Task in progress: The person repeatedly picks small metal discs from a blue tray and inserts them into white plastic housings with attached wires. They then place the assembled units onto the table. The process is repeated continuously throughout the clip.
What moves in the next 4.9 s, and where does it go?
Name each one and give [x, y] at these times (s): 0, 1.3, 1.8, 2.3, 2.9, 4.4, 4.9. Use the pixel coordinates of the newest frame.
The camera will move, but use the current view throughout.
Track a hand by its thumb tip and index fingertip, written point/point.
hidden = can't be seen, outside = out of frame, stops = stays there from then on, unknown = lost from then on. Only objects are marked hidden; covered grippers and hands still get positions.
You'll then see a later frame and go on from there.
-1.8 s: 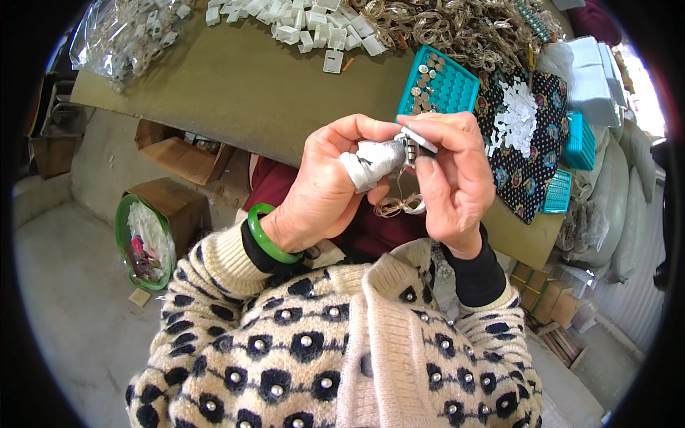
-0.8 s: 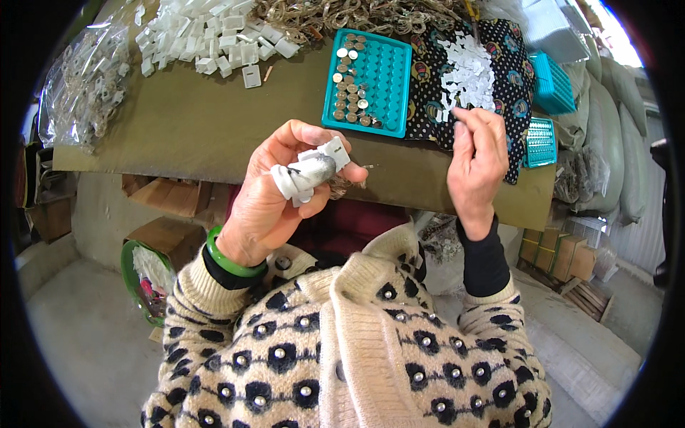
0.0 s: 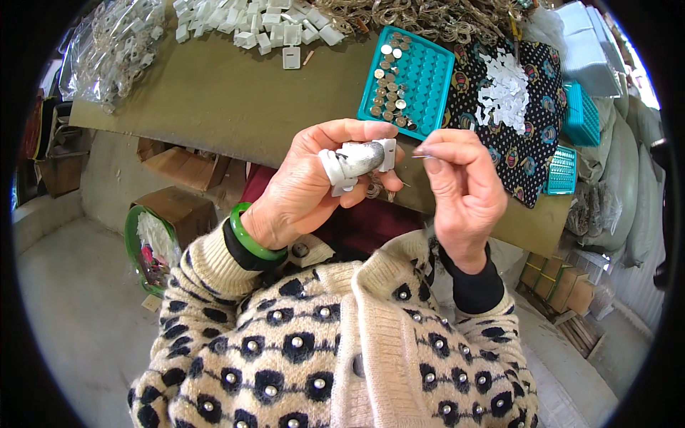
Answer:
white plastic housing with coiled wire: [383, 154] [370, 164] [215, 42] [105, 66] hidden hidden hidden
coiled light wire with metal contact: hidden hidden hidden hidden hidden [386, 95] [367, 127]
small white plastic tab: [424, 156] [379, 155] hidden hidden hidden hidden hidden
left hand: [363, 146]/[388, 126] [356, 155]/[370, 146] [222, 40]/[215, 26] [101, 65]/[106, 48] [303, 80]/[308, 66] [362, 88]/[371, 76] [332, 119]/[351, 116]
right hand: [432, 154]/[435, 149] [390, 164]/[389, 157] [404, 171]/[410, 167] [446, 145]/[454, 146] [472, 1]/outside [401, 97]/[401, 79] [382, 134]/[386, 127]

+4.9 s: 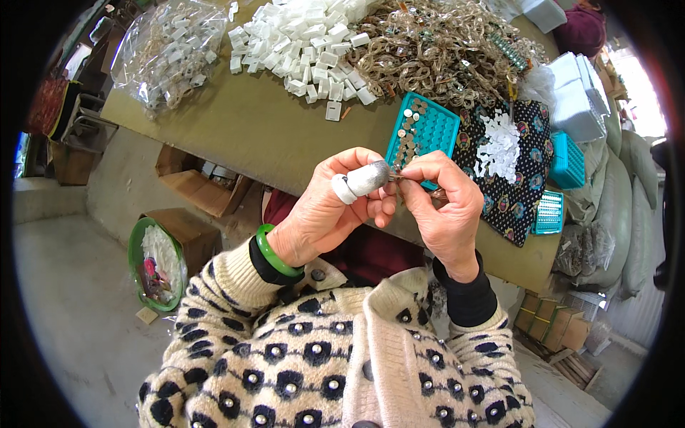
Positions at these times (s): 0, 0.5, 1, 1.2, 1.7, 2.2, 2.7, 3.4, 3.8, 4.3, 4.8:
white hinged plastic housing: [333, 111] [333, 111] [348, 110] [354, 110] [378, 150] [380, 147] [377, 153] [372, 153] [372, 153] [372, 155] [365, 177]
coiled light wire with metal contact: [395, 174] [371, 179] [385, 166] [398, 164] [405, 164] [402, 156] [387, 164] [379, 162] [384, 186] [380, 205] [371, 214]
left hand: [374, 166]/[384, 165] [336, 158]/[357, 177] [326, 112]/[339, 100] [347, 129]/[354, 102] [383, 166]/[389, 132] [375, 166]/[391, 137] [368, 178]/[369, 149] [371, 167]/[366, 149] [353, 153]/[372, 143] [358, 161]/[374, 149] [363, 186]/[368, 177]
right hand: [404, 181]/[408, 176] [388, 183]/[388, 175] [394, 171]/[392, 167] [403, 171]/[403, 165] [413, 171]/[411, 162] [410, 169]/[414, 159] [395, 174]/[397, 168] [391, 177]/[391, 172] [388, 176]/[398, 171] [409, 187]/[414, 176] [421, 144]/[423, 142]

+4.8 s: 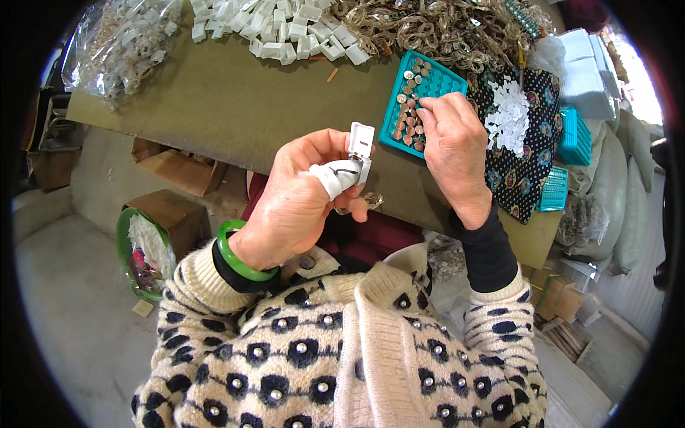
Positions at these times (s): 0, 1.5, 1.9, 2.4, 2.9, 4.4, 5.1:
white hinged plastic housing: [360, 154] [372, 126] [374, 128] [376, 124] [374, 125] [381, 119] [379, 120]
small metal button cells: hidden hidden [433, 114] [429, 119] [389, 133] [383, 132] [381, 134]
left hand: [357, 166]/[363, 153] [366, 141]/[375, 118] [366, 144]/[374, 118] [367, 141]/[373, 116] [371, 145]/[371, 118] [359, 128]/[380, 109] [354, 131]/[372, 112]
right hand: [423, 111]/[425, 108] [436, 117]/[439, 114] [439, 115]/[435, 108] [434, 119]/[432, 111] [395, 141]/[398, 126] [433, 119]/[427, 105] [395, 130]/[399, 117]

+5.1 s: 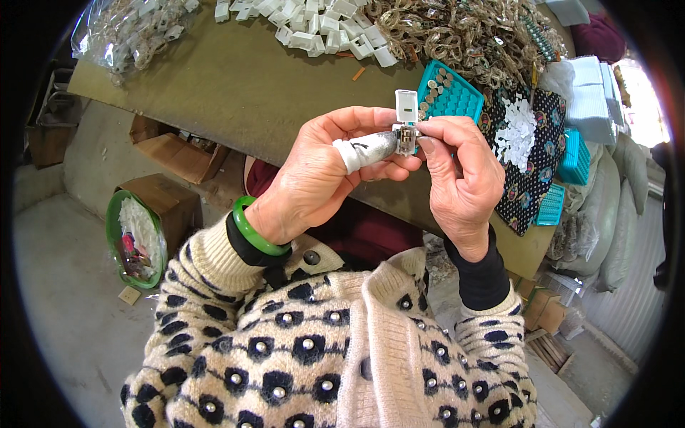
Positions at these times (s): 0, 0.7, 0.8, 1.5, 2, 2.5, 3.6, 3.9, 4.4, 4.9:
white hinged plastic housing: [406, 125] [415, 137] [422, 142] [422, 160] [407, 159] [402, 171] [409, 157] [411, 167] [405, 173] [406, 175]
coiled light wire with metal contact: hidden hidden hidden [410, 204] [384, 207] [393, 210] [427, 177] [422, 184] [391, 199] hidden
small metal button cells: [407, 139] [411, 155] [412, 157] [418, 172] hidden hidden hidden hidden hidden hidden
small white plastic tab: hidden hidden hidden hidden hidden hidden hidden hidden [468, 170] [418, 174]
left hand: [381, 133]/[399, 116] [394, 145]/[404, 128] [399, 150]/[409, 134] [399, 160]/[413, 147] [383, 158]/[390, 143] [392, 162]/[386, 163] [401, 159]/[411, 134] [398, 164]/[414, 141] [393, 165]/[411, 150] [394, 161]/[412, 152]
right hand: [420, 137]/[426, 125] [419, 149]/[426, 141] [427, 154]/[433, 139] [443, 145]/[442, 125] [408, 170]/[418, 146] [399, 163]/[405, 147] [480, 167]/[485, 162] [481, 164]/[486, 160] [472, 173]/[473, 173] [423, 173]/[430, 171]

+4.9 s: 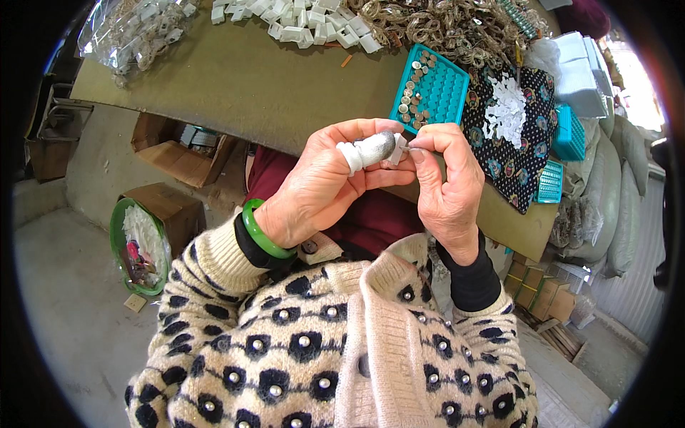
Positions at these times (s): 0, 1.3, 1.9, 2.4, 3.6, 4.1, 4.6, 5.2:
white hinged plastic housing: [396, 149] [369, 121] [375, 129] [378, 106] hidden hidden hidden hidden
coiled light wire with metal contact: hidden [482, 26] [494, 23] [418, 40] [397, 37] [394, 72] [390, 114] [386, 129]
left hand: [382, 134]/[401, 127] [364, 108]/[373, 103] [370, 118]/[382, 110] [371, 94]/[381, 88] [374, 48]/[380, 27] [365, 68]/[372, 79] [356, 90]/[372, 103] [356, 118]/[363, 128]
right hand: [413, 147]/[420, 144] [478, 27]/[485, 26] [515, 21]/[509, 19] [463, 29]/[453, 24] [410, 49]/[412, 35] [406, 83]/[412, 72] [395, 127]/[399, 121] [412, 141]/[414, 139]

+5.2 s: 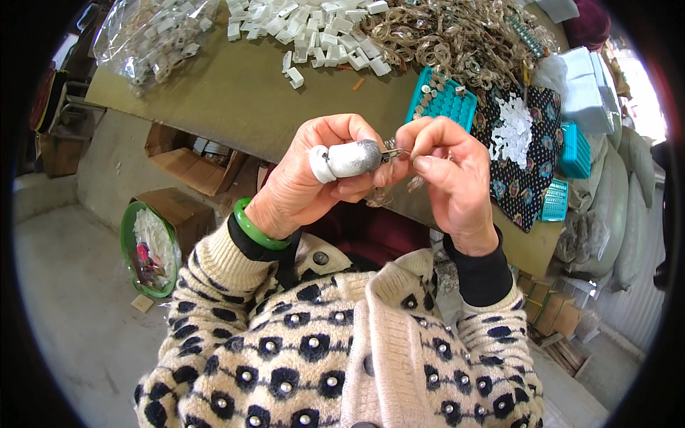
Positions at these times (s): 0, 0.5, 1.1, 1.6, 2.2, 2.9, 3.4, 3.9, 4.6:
white hinged plastic housing: hidden hidden hidden [368, 136] [349, 134] [351, 144] hidden hidden hidden
coiled light wire with metal contact: [394, 154] [382, 179] [398, 148] [400, 138] [401, 140] [395, 142] [397, 155] [390, 161] [398, 159]
white hinged plastic housing: [291, 72] [291, 72] [325, 74] [392, 121] [378, 118] [385, 124] [389, 126] [383, 129] [375, 128]
left hand: [366, 145]/[372, 152] [352, 172]/[361, 160] [314, 96]/[317, 74] [385, 148]/[398, 116] [354, 136]/[370, 110] [384, 154]/[375, 127] [378, 135]/[383, 123] [368, 135]/[381, 120] [368, 142]/[365, 111]
right hand: [418, 165]/[419, 164] [389, 184]/[391, 174] [405, 153]/[404, 146] [410, 147]/[413, 135] [409, 150]/[416, 142] [401, 157]/[402, 144] [404, 154]/[412, 151] [397, 159]/[407, 153] [392, 158]/[400, 165]

